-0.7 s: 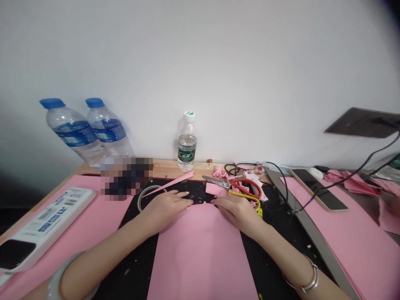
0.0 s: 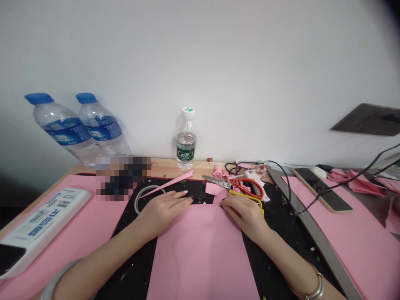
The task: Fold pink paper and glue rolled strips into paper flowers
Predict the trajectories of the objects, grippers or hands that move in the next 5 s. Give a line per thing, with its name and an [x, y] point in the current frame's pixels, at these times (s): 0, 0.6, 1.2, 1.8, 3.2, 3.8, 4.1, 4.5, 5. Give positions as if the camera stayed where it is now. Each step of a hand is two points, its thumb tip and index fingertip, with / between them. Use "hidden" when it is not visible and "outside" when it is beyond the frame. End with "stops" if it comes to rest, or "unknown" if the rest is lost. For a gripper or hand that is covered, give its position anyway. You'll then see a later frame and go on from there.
pink paper sheet: [201, 253] [204, 243] [206, 247] [204, 243] [203, 261] [206, 265] [204, 264] [205, 260] [206, 261]
left hand: [181, 206]/[192, 202] [171, 206]/[187, 202] [170, 233]/[189, 228] [180, 197]/[187, 192] [178, 208]/[190, 205] [188, 217]/[199, 212] [187, 220]/[200, 214] [189, 230]/[200, 214] [197, 239]/[202, 214]
right hand: [226, 204]/[220, 205] [238, 205]/[228, 201] [241, 230]/[225, 216] [227, 193]/[224, 194] [221, 208]/[216, 208] [219, 216]/[208, 208] [220, 217]/[207, 207] [218, 227]/[207, 207] [213, 231]/[204, 209]

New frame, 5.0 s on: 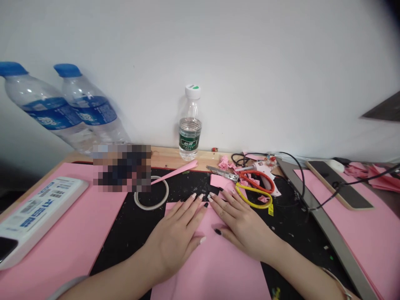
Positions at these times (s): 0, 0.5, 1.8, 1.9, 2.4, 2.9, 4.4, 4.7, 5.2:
pink paper sheet: [211, 257] [212, 258] [211, 258] [211, 258] [211, 256] [205, 255] [211, 266] [207, 260] [205, 259]
left hand: [201, 233]/[207, 208] [200, 232]/[206, 207] [193, 227]/[192, 203] [191, 227]/[189, 203] [183, 218]/[179, 207] [179, 202]/[180, 201] [189, 208]/[197, 210] [184, 207]/[195, 203] [179, 215]/[194, 202]
right hand: [219, 225]/[209, 202] [219, 224]/[209, 203] [227, 219]/[220, 201] [229, 219]/[224, 200] [244, 209]/[237, 199] [235, 207]/[237, 206] [231, 210]/[222, 208] [234, 211]/[219, 202] [229, 218]/[217, 201]

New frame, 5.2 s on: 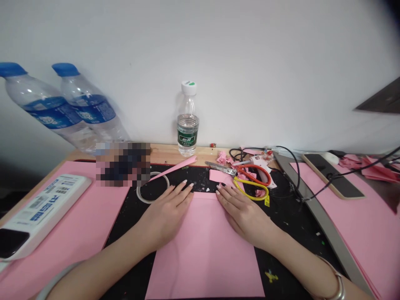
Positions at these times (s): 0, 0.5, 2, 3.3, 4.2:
left hand: [180, 208]/[193, 196] [196, 218]/[194, 191] [198, 217]/[202, 195] [182, 199]/[186, 203] [182, 200]/[185, 198]
right hand: [227, 209]/[215, 194] [218, 221]/[210, 196] [218, 213]/[214, 194] [229, 202]/[231, 201] [230, 200]/[236, 205]

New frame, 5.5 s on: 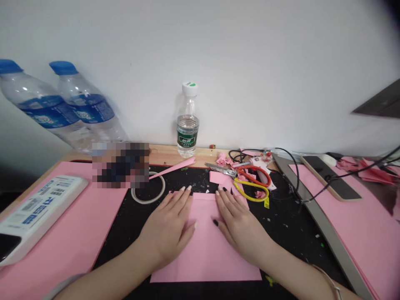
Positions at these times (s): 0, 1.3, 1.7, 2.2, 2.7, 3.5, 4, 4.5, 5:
pink paper sheet: [205, 239] [206, 238] [205, 238] [202, 247] [199, 249] [204, 247] [208, 234] stops
left hand: [193, 221]/[195, 197] [178, 196]/[178, 202] [179, 195]/[179, 201] [186, 203]/[190, 199] [186, 204]/[193, 202] [191, 207]/[198, 205] [186, 212]/[200, 206] [197, 239]/[203, 205] [198, 241]/[195, 204]
right hand: [221, 217]/[215, 196] [232, 197]/[236, 202] [233, 200]/[230, 196] [228, 204]/[223, 199] [227, 205]/[219, 200] [230, 203]/[219, 201] [231, 203]/[219, 196] [219, 219]/[212, 197] [222, 212]/[214, 195]

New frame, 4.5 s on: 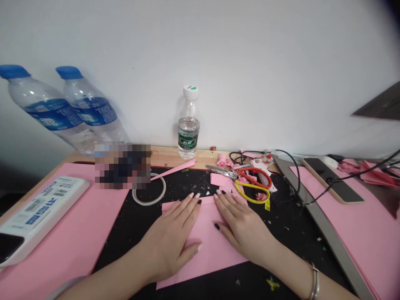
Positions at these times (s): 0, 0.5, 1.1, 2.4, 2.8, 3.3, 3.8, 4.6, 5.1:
pink paper sheet: [208, 237] [207, 237] [206, 237] [201, 227] [201, 228] [202, 228] [201, 228] [201, 230] [203, 225]
left hand: [197, 241]/[204, 207] [198, 243]/[196, 206] [180, 206]/[181, 209] [175, 200]/[180, 204] [178, 214]/[188, 206] [184, 217]/[194, 203] [174, 206]/[177, 203] [176, 200]/[182, 200] [173, 215]/[186, 210]
right hand: [220, 221]/[213, 198] [223, 214]/[214, 197] [231, 200]/[225, 199] [232, 203]/[223, 200] [221, 219]/[217, 201] [219, 216]/[210, 200] [233, 202]/[229, 204] [231, 201]/[228, 205] [234, 216]/[221, 209]

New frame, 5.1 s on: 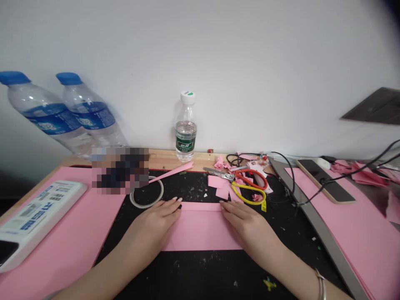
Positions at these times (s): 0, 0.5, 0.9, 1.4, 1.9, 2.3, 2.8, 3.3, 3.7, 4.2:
pink paper sheet: [201, 227] [201, 227] [200, 227] [198, 229] [197, 230] [199, 218] [200, 218] [200, 218] [200, 221] [197, 223]
left hand: [171, 218]/[183, 212] [184, 236]/[201, 209] [176, 222]/[184, 204] [173, 208]/[176, 205] [172, 206]/[177, 210] [167, 211]/[180, 208] [181, 232]/[198, 210] [176, 222]/[185, 206] [169, 208]/[173, 208] [171, 205]/[176, 202]
right hand: [231, 217]/[219, 211] [207, 235]/[200, 208] [221, 227]/[217, 206] [226, 207]/[229, 211] [224, 210]/[222, 215] [230, 210]/[218, 206] [213, 231]/[204, 205] [221, 227]/[219, 203] [230, 206]/[230, 211] [225, 209]/[223, 215]

